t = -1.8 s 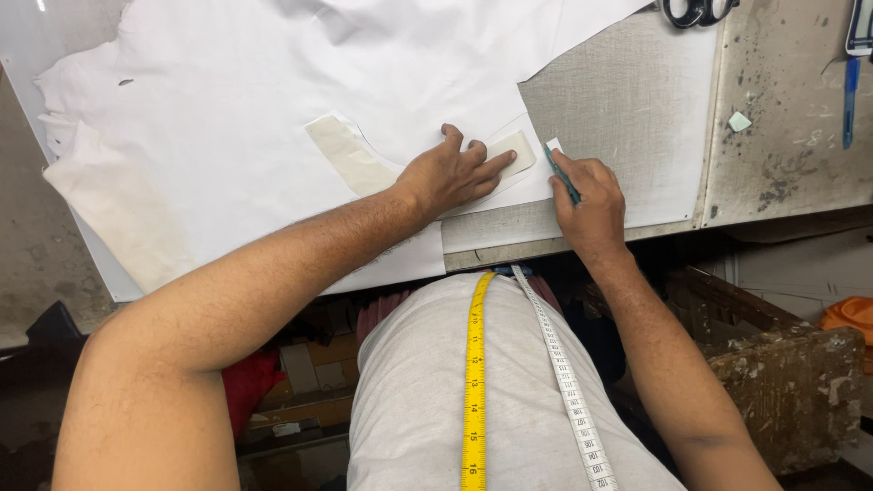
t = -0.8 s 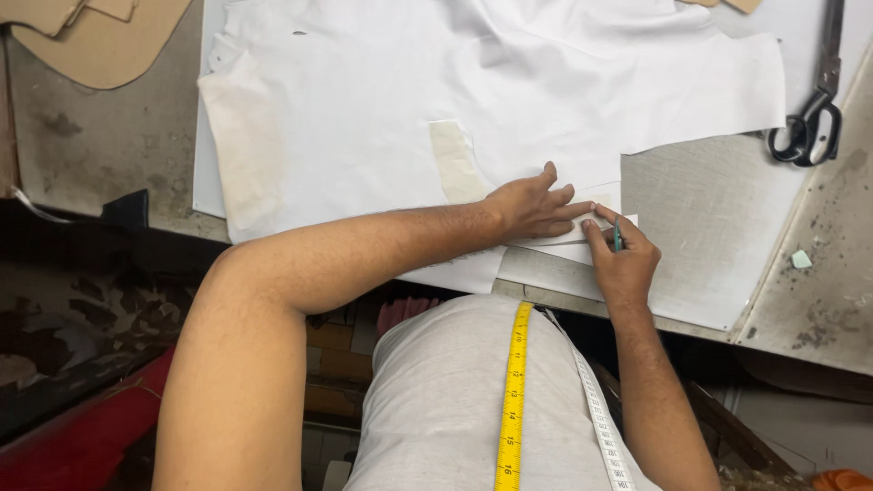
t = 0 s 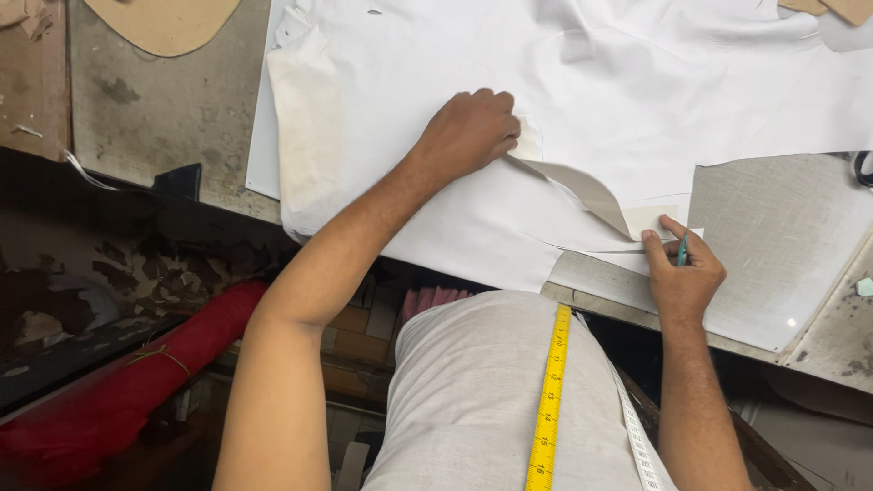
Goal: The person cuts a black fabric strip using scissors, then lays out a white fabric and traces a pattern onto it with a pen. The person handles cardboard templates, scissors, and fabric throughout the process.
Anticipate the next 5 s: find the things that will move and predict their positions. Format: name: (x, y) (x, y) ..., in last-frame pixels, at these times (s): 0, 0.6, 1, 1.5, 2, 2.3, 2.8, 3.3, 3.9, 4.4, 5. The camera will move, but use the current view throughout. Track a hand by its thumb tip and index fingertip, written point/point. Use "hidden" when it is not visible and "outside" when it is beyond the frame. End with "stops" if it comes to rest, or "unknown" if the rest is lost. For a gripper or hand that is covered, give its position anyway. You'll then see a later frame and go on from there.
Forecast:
teal craft knife: (682, 251) (672, 251) (574, 228) (569, 227) (553, 230) (555, 228) (552, 213) (571, 233) (579, 236) (582, 236) (518, 190)
curved cream pattern template: (589, 191) (548, 216) (532, 214) (519, 208) (520, 203) (520, 201) (510, 219) (528, 214) (525, 217) (519, 217) (457, 194)
left hand: (511, 145)/(501, 142) (503, 158)/(497, 144) (501, 153)/(494, 153) (509, 140)/(506, 120) (523, 158)/(525, 142) (510, 199)/(510, 168) (509, 147)/(525, 120) (532, 137)/(528, 136) (513, 198)/(510, 159) (512, 166)/(510, 154) (510, 139)/(517, 126)
right hand: (647, 236)/(662, 223) (641, 234)/(656, 226) (542, 223)/(552, 209) (539, 223)/(549, 201) (533, 226)/(536, 208) (529, 231)/(535, 210) (546, 225)/(545, 200) (540, 234)/(560, 210) (548, 234)/(572, 208) (550, 234)/(575, 212) (521, 208)/(525, 175)

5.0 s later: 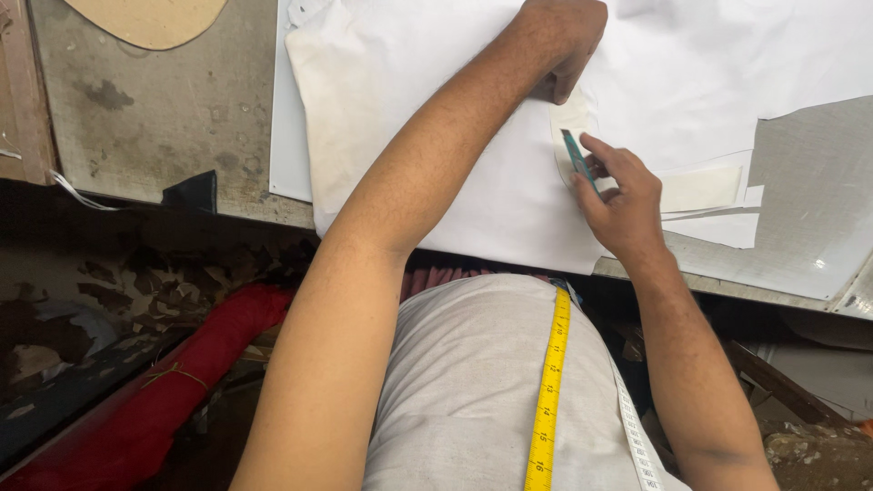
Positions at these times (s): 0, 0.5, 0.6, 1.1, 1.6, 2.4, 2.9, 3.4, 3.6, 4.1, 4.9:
teal craft knife: (577, 158) (560, 123) (558, 124) (553, 130) (561, 163) (586, 164) (592, 180) (609, 186) (609, 188) (614, 208) (543, 130)
curved cream pattern template: (570, 170) (543, 139) (543, 139) (543, 139) (543, 139) (543, 139) (543, 139) (543, 139) (543, 139) (551, 162) (559, 200)
left hand: (558, 100)/(566, 84) (560, 96)/(569, 82) (561, 95)/(569, 82) (562, 89)/(569, 79) (565, 84)/(571, 77) (571, 80)/(575, 78) (575, 72)/(578, 72) (574, 70)/(575, 73) (576, 66)/(578, 71) (575, 53)/(575, 63) (540, 201)/(523, 151)
right hand: (579, 177)/(585, 140) (555, 132)/(558, 110) (553, 134)/(556, 111) (552, 143)/(553, 127) (557, 175)/(557, 158) (581, 176)/(580, 156) (587, 190)/(586, 174) (604, 191)/(600, 181) (611, 195)/(606, 186) (629, 225)/(618, 217) (551, 137)/(542, 122)

